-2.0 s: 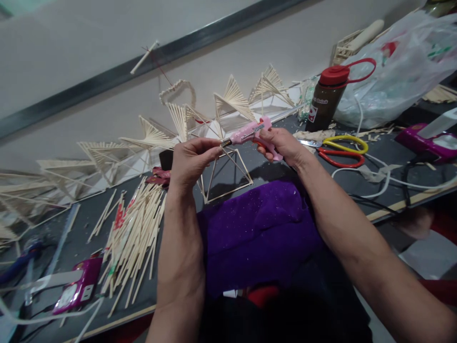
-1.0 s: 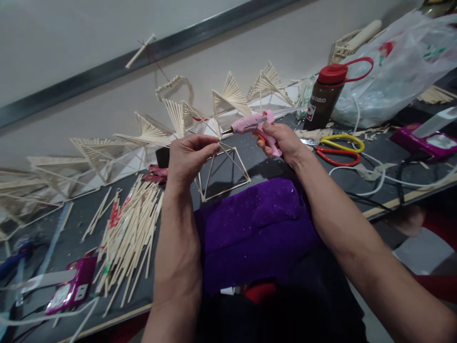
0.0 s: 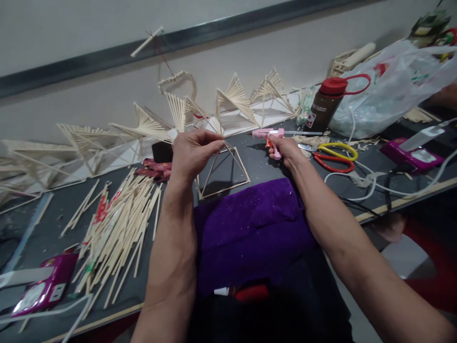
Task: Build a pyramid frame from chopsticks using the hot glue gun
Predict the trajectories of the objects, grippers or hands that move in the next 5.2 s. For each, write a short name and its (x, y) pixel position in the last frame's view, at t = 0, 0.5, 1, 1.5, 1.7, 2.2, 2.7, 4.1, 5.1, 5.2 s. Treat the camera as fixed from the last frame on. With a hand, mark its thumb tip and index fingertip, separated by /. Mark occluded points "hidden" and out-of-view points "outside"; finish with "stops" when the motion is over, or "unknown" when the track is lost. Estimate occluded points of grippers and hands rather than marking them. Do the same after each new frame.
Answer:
pink hot glue gun: (271, 135) (271, 140) (256, 152) stops
right hand: (268, 137)/(269, 141) (269, 144)/(271, 150) (251, 133)/(251, 136) (211, 25)/(199, 42) (190, 37)/(178, 69) (177, 95)/(182, 114) (224, 141)/(229, 139) (220, 154)/(216, 142) stops

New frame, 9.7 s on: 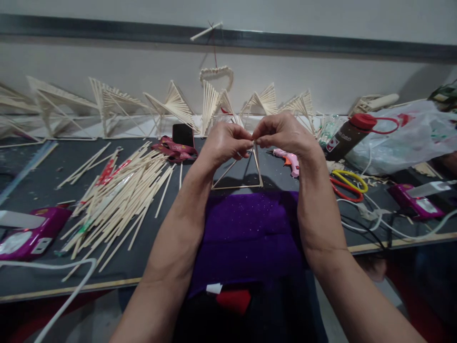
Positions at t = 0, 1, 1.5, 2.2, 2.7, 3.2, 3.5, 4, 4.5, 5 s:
left hand: (253, 146)/(254, 144) (251, 147)/(255, 144) (251, 148)/(255, 146) (251, 149)/(256, 146) (252, 149)/(256, 147) (250, 149)/(255, 147) (250, 149)/(254, 148) (251, 149)/(256, 147) (252, 149)/(255, 144) (253, 143)/(251, 127)

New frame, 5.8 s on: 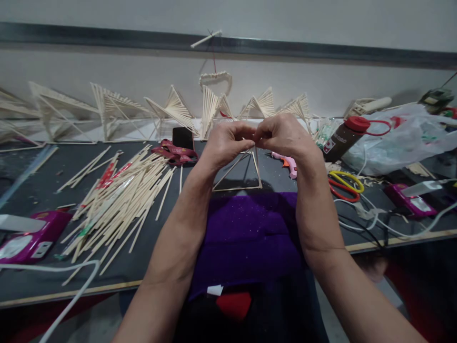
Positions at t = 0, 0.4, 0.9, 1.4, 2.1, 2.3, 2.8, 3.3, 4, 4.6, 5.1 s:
pink hot glue gun: (288, 162) (288, 162) (288, 162) (288, 162) (288, 162) (288, 162) (288, 162) (288, 162) (288, 162) (288, 158) (296, 132)
left hand: (252, 144)/(259, 138) (253, 145)/(260, 137) (254, 144)/(257, 136) (255, 144)/(253, 142) (254, 150)/(255, 144) (254, 149)/(257, 146) (256, 152)/(258, 147) (257, 151)/(260, 145) (257, 151)/(256, 145) stops
right hand: (260, 141)/(253, 142) (260, 141)/(253, 141) (259, 141)/(254, 142) (259, 143)/(253, 142) (260, 144)/(252, 143) (259, 144)/(254, 143) (262, 144)/(254, 143) (262, 144)/(252, 144) (267, 125)/(264, 126) (288, 166)/(297, 168) (296, 146)/(298, 145)

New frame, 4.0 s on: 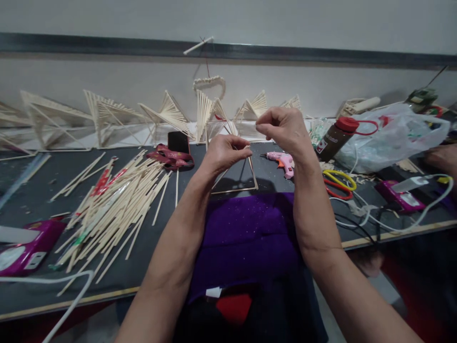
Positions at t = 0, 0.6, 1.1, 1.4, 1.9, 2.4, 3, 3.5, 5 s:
pink hot glue gun: (284, 161) (282, 158) (288, 133) (289, 119) (289, 135) (293, 141) (291, 143) (292, 143) (286, 164)
left hand: (251, 153)/(249, 147) (252, 153)/(250, 147) (254, 154)/(252, 147) (253, 155)/(252, 144) (253, 141)/(252, 150) (246, 159)/(243, 158) stops
right hand: (259, 128)/(256, 128) (283, 166)/(292, 168) (289, 147)/(291, 146) (289, 134)/(285, 133) (288, 144)/(286, 147) (290, 148)/(288, 155) (286, 149)/(290, 160) (289, 150)/(290, 159) (264, 142)/(265, 138)

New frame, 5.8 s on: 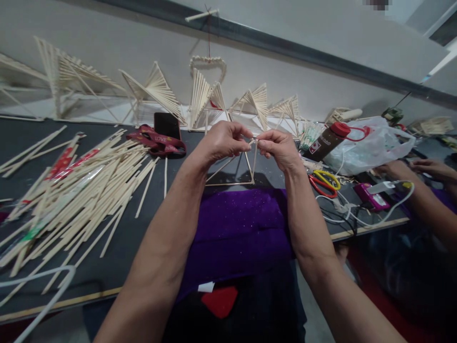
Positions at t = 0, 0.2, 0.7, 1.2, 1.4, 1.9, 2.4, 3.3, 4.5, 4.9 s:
left hand: (252, 150)/(252, 141) (251, 150)/(252, 142) (250, 150)/(251, 143) (249, 149)/(251, 142) (249, 149)/(251, 142) (251, 140)/(252, 136) (252, 139)/(257, 140) (254, 142)/(258, 145) stops

